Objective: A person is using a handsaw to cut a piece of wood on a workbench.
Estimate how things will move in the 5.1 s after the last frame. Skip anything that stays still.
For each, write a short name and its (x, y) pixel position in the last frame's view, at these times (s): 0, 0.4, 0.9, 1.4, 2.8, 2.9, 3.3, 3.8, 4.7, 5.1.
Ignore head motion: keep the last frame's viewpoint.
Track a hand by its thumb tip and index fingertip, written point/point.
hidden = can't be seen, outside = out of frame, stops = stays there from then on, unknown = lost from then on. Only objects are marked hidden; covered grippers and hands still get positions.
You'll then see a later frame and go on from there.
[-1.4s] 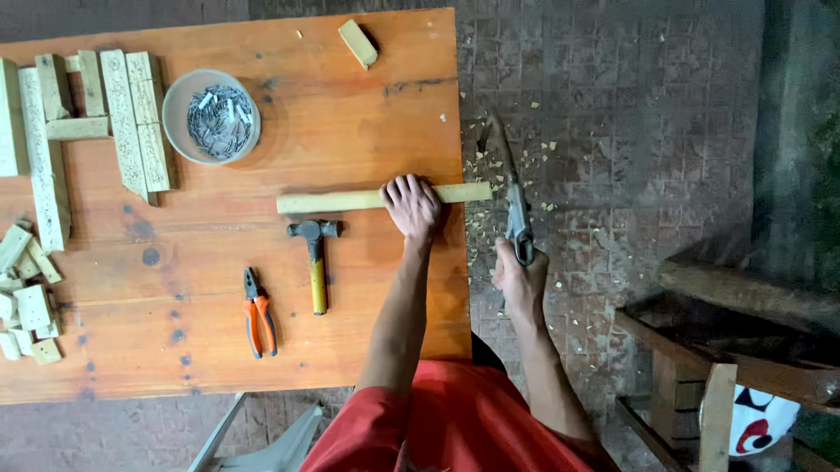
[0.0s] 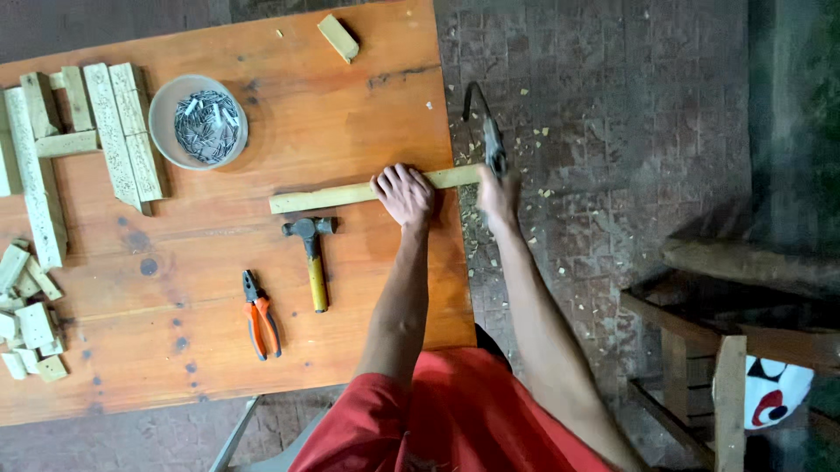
hacksaw with grey handle: (491, 135) (504, 174) (498, 149) (492, 125) (503, 187) (502, 183) (490, 116) (504, 187) (511, 167) (535, 164)
right hand: (476, 164)/(481, 183) (490, 233)/(493, 259) (483, 200)/(487, 219) (475, 174)/(478, 190) (487, 250)/(489, 280) (487, 245)/(493, 276) (483, 156)/(480, 178) (492, 250)/(497, 280) (498, 201)/(505, 225) (525, 203)/(536, 230)

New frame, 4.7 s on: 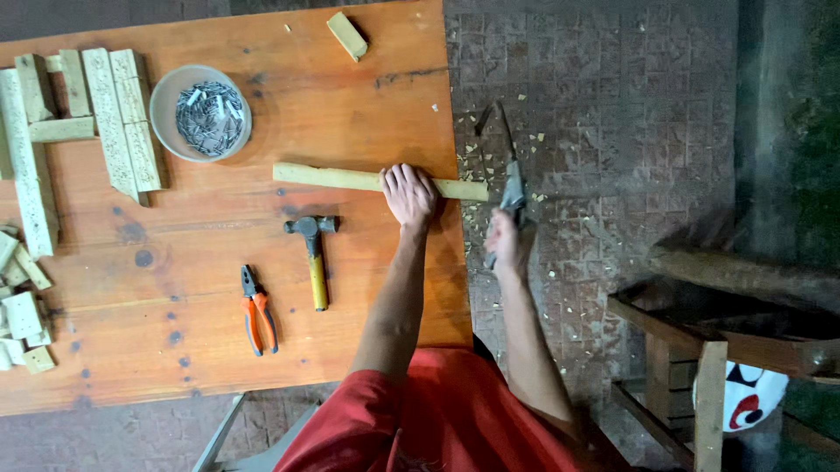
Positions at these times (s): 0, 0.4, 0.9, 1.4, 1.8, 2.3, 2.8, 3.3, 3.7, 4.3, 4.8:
hacksaw with grey handle: (512, 170) (534, 168) (524, 193) (518, 188) (493, 130) (505, 175) (494, 131) (510, 173) (492, 136) (496, 140) (484, 126)
left hand: (420, 173)/(411, 174) (415, 174)/(407, 176) (416, 167)/(405, 166) (429, 174)/(418, 168) (436, 192)/(424, 175) (442, 192)/(426, 166) stops
right hand: (497, 203)/(504, 227) (523, 206)/(533, 233) (505, 241)/(514, 271) (503, 241)/(512, 269) (483, 154)/(487, 173) (492, 228)/(497, 253) (484, 153)/(487, 172) (496, 204)/(497, 231) (479, 158)/(481, 183) (482, 166)/(488, 198) (494, 141)/(485, 182)

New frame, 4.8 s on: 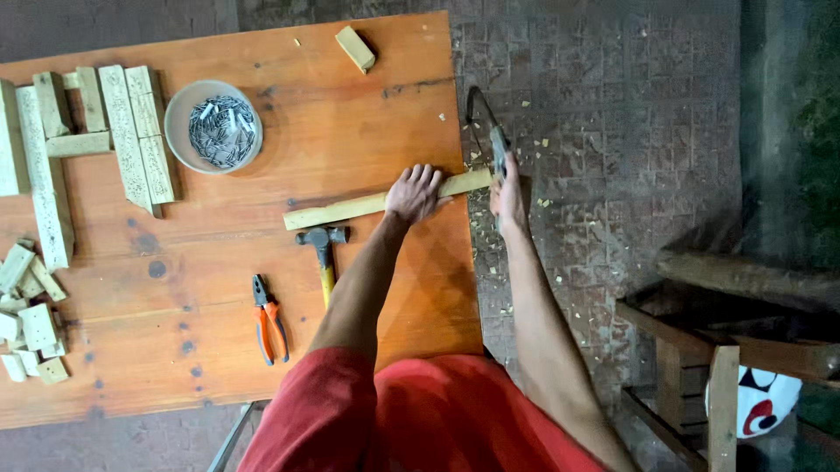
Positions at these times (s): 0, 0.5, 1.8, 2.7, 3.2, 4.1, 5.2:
hacksaw with grey handle: (496, 136) (520, 172) (514, 179) (522, 217) (512, 161) (519, 189) (515, 160)
right hand: (506, 151)/(497, 192) (544, 193)/(519, 237) (530, 226)/(506, 258) (541, 282)/(515, 311) (530, 206)/(510, 240) (533, 228)/(513, 259) (534, 166)/(512, 208)

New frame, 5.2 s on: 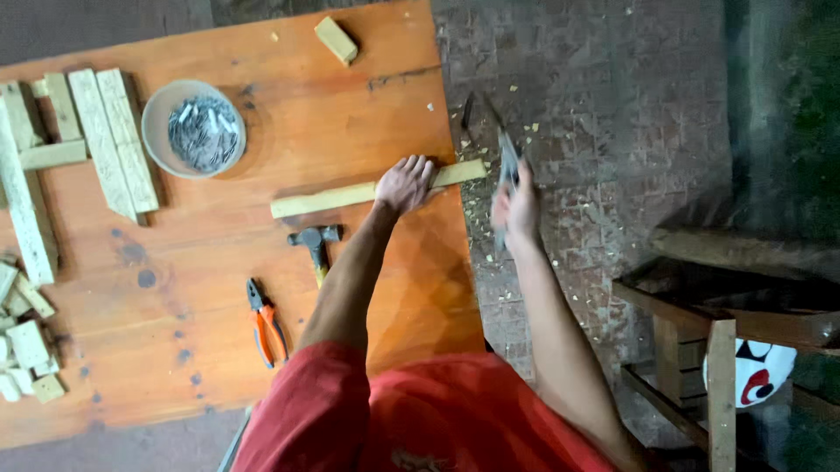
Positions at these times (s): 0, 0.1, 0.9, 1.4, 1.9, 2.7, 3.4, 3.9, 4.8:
hacksaw with grey handle: (505, 151) (489, 131) (500, 142) (495, 141) (489, 143) (511, 184) (484, 129) (506, 168) (504, 168)
right hand: (526, 156)/(505, 200) (502, 124)/(490, 164) (494, 156)/(499, 189) (487, 143)/(495, 169) (479, 148)/(485, 168) (497, 213)/(511, 253) (476, 147)/(484, 176) (526, 203)/(506, 237) (519, 213)/(498, 245)

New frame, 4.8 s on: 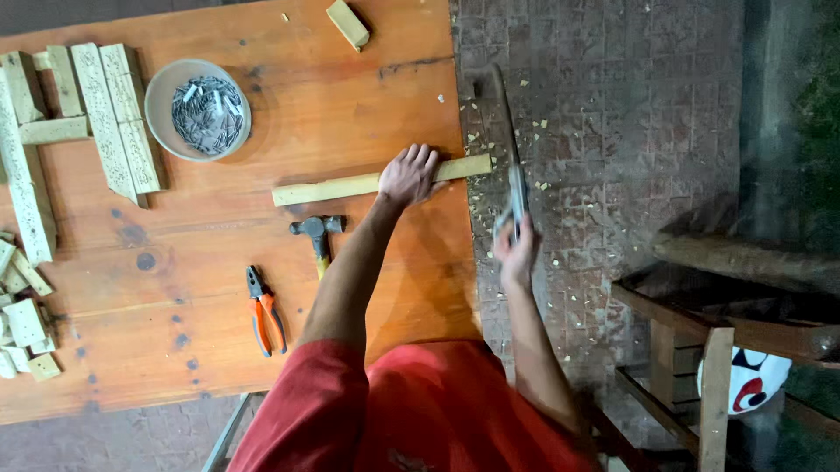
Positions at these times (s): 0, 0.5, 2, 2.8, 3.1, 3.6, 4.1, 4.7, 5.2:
hacksaw with grey handle: (514, 165) (509, 132) (520, 184) (517, 181) (515, 130) (524, 213) (537, 197) (502, 117) (518, 167)
right hand: (528, 212)/(504, 243) (518, 159)/(496, 194) (541, 239)/(515, 270) (528, 229)/(502, 259) (528, 171)/(502, 202) (543, 284)/(518, 314) (567, 254)/(541, 291) (517, 148)/(495, 184) (546, 206)/(521, 249)

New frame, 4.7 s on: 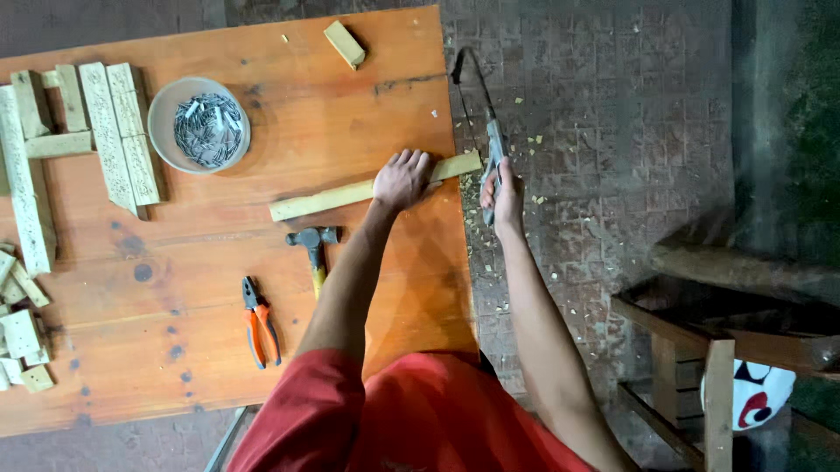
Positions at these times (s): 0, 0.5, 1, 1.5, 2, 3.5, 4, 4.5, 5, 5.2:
hacksaw with grey handle: (492, 128) (507, 174) (486, 132) (499, 160) (498, 151) (486, 144) (497, 167) (497, 158) stops
long wooden strip: (375, 187) (373, 187) (371, 186) (374, 190) (370, 188) (376, 201) (382, 209) (380, 205) stops
left hand: (437, 188)/(424, 165) (434, 187)/(421, 162) (433, 184)/(421, 165) (433, 188)/(421, 164) (432, 192)/(419, 166) (434, 198)/(428, 178) (430, 192)/(406, 185) (431, 182)/(410, 178) (422, 165)/(409, 170) (420, 158)/(407, 169)
right hand: (508, 158)/(487, 193) (535, 212)/(511, 255) (502, 152)/(484, 193) (522, 176)/(504, 226) (519, 156)/(499, 195) (472, 141)/(484, 165) (488, 173)/(496, 200) (487, 171)/(496, 201) (482, 171)/(490, 198) (482, 176)/(490, 204)

